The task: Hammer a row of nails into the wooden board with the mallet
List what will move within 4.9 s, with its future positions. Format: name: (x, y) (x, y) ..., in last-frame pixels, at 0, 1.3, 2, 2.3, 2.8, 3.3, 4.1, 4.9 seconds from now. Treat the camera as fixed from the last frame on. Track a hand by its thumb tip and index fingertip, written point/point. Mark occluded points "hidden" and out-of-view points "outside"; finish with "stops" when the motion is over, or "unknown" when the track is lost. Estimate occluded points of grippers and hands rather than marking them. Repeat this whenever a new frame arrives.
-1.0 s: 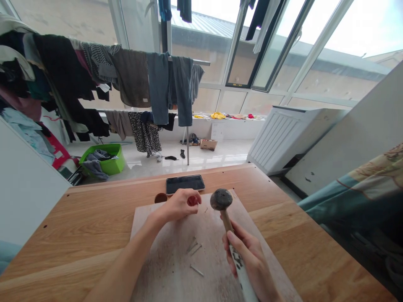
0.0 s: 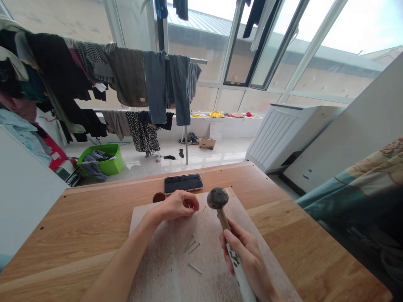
rubber mallet with white handle: (229, 237) (228, 239) (227, 239) (228, 239) (227, 241) (214, 238) (205, 240) (208, 240)
steel nail: (188, 243) (189, 240) (184, 215) stops
steel nail: (191, 245) (190, 245) (180, 224) (180, 224) (180, 224) (180, 224) (180, 224) (176, 217)
left hand: (193, 213)/(198, 213) (188, 238)/(184, 233) (183, 218)/(186, 215) (187, 210)/(186, 212) (185, 214)/(186, 211) (185, 214)/(188, 207) (184, 220)/(184, 205) (163, 217)/(172, 220)
right hand: (224, 229)/(215, 222) (223, 228)/(213, 221) (222, 229)/(213, 227) (223, 230)/(214, 231) (222, 230)/(212, 223) (209, 230)/(198, 225) (202, 236)/(193, 227) (206, 235)/(199, 221)

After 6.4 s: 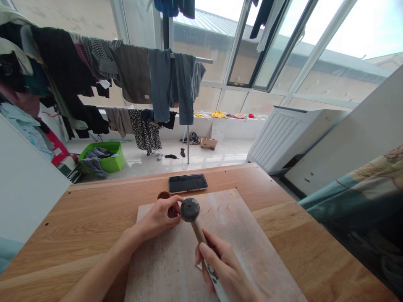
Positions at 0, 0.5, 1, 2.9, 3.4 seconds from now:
rubber mallet with white handle: (203, 246) (225, 237) stops
steel nail: (202, 247) (204, 245) hidden (175, 217) (174, 217)
left hand: (179, 217)/(185, 208) (197, 247)/(202, 246) (212, 259)/(211, 255) (172, 215)/(172, 227) (173, 217)/(179, 212)
right hand: (202, 243)/(190, 232) (222, 226)/(212, 221) (224, 226)/(216, 222) (224, 224)/(216, 216) (221, 225)/(212, 223)

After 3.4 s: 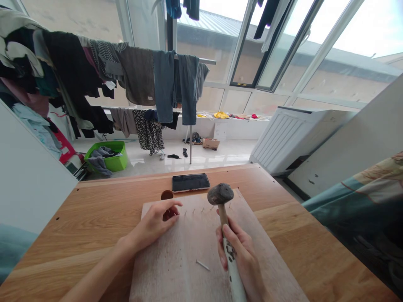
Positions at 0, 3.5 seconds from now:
rubber mallet with white handle: (227, 236) (228, 264)
steel nail: (177, 215) (249, 213)
steel nail: (203, 265) (166, 218)
left hand: (176, 215)/(182, 210) (168, 216)/(169, 213)
right hand: (223, 223)/(215, 221) (226, 267)/(217, 249)

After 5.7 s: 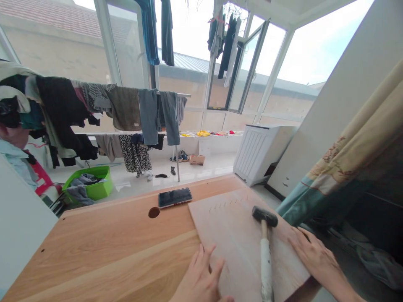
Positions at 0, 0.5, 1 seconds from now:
pale wooden board: (246, 242) (239, 247) (185, 264)
left hand: outside/(222, 262) (210, 281)/(211, 260) (129, 284)/(132, 271)

